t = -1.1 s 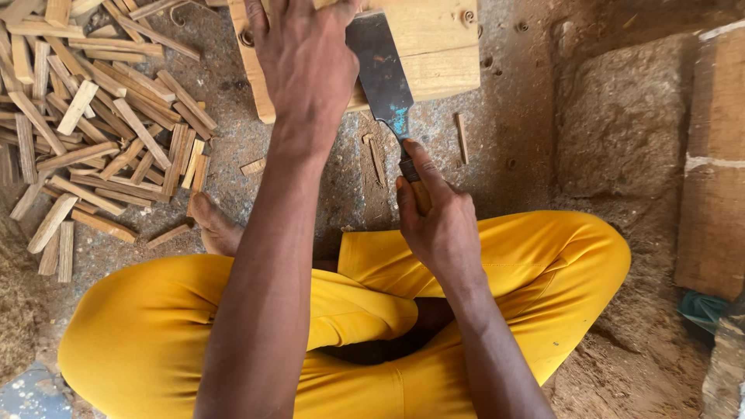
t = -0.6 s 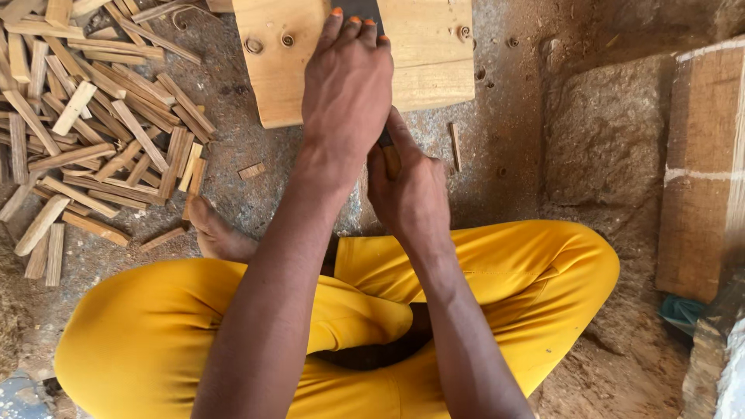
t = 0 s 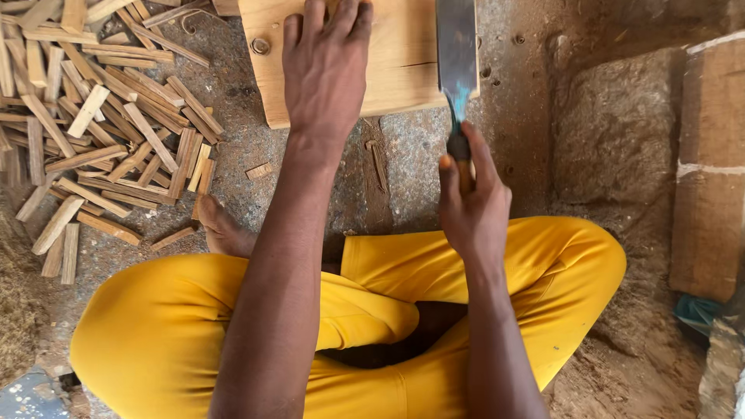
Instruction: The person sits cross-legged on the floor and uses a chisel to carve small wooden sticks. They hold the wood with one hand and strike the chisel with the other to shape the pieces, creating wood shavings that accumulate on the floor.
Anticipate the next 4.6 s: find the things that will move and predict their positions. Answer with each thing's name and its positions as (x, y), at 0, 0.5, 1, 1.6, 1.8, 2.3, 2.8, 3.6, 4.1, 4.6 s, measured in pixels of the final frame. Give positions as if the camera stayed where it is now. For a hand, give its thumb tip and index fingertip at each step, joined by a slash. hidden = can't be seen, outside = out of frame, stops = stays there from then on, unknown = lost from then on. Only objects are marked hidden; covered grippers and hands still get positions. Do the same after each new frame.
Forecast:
wide-bladed chisel with wooden handle: (459, 88) (436, 118) (400, 113) (393, 113) (394, 114) (396, 118) (380, 106) (406, 69) (423, 127) (401, 100)
left hand: (358, 38)/(360, 5) (351, 28)/(375, 4) (337, 42)/outside (348, 36)/outside (347, 37)/(364, 4) (377, 72)/(393, 33) (381, 58)/(393, 18) (336, 79)/(339, 10) (338, 52)/outside (340, 62)/(366, 12)
right hand: (446, 159)/(462, 130) (436, 188)/(450, 156) (404, 188)/(419, 149) (398, 188)/(412, 150) (399, 187)/(411, 148) (394, 191)/(407, 149) (381, 146)/(393, 114) (410, 141)/(425, 100) (428, 198)/(440, 164) (405, 169)/(415, 129)

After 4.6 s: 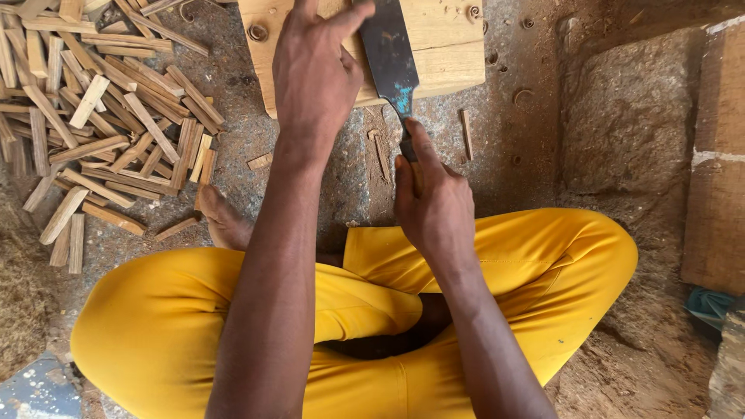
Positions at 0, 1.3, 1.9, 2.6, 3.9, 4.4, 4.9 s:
wide-bladed chisel with wooden handle: (399, 91) (424, 110) (422, 113) (422, 110) (423, 107) (404, 108) (403, 109)
left hand: (338, 53)/(363, 2) (355, 27)/(355, 6) (351, 20)/(355, 7) (347, 20)/(345, 7) (356, 19)/(342, 25) (353, 34)/(348, 38) (354, 32)/(350, 46)
right hand: (404, 160)/(414, 119) (427, 182)/(442, 149) (423, 179)/(435, 148) (419, 184)/(437, 144) (419, 179)/(435, 140) (409, 179)/(421, 142) (407, 181)/(419, 143)

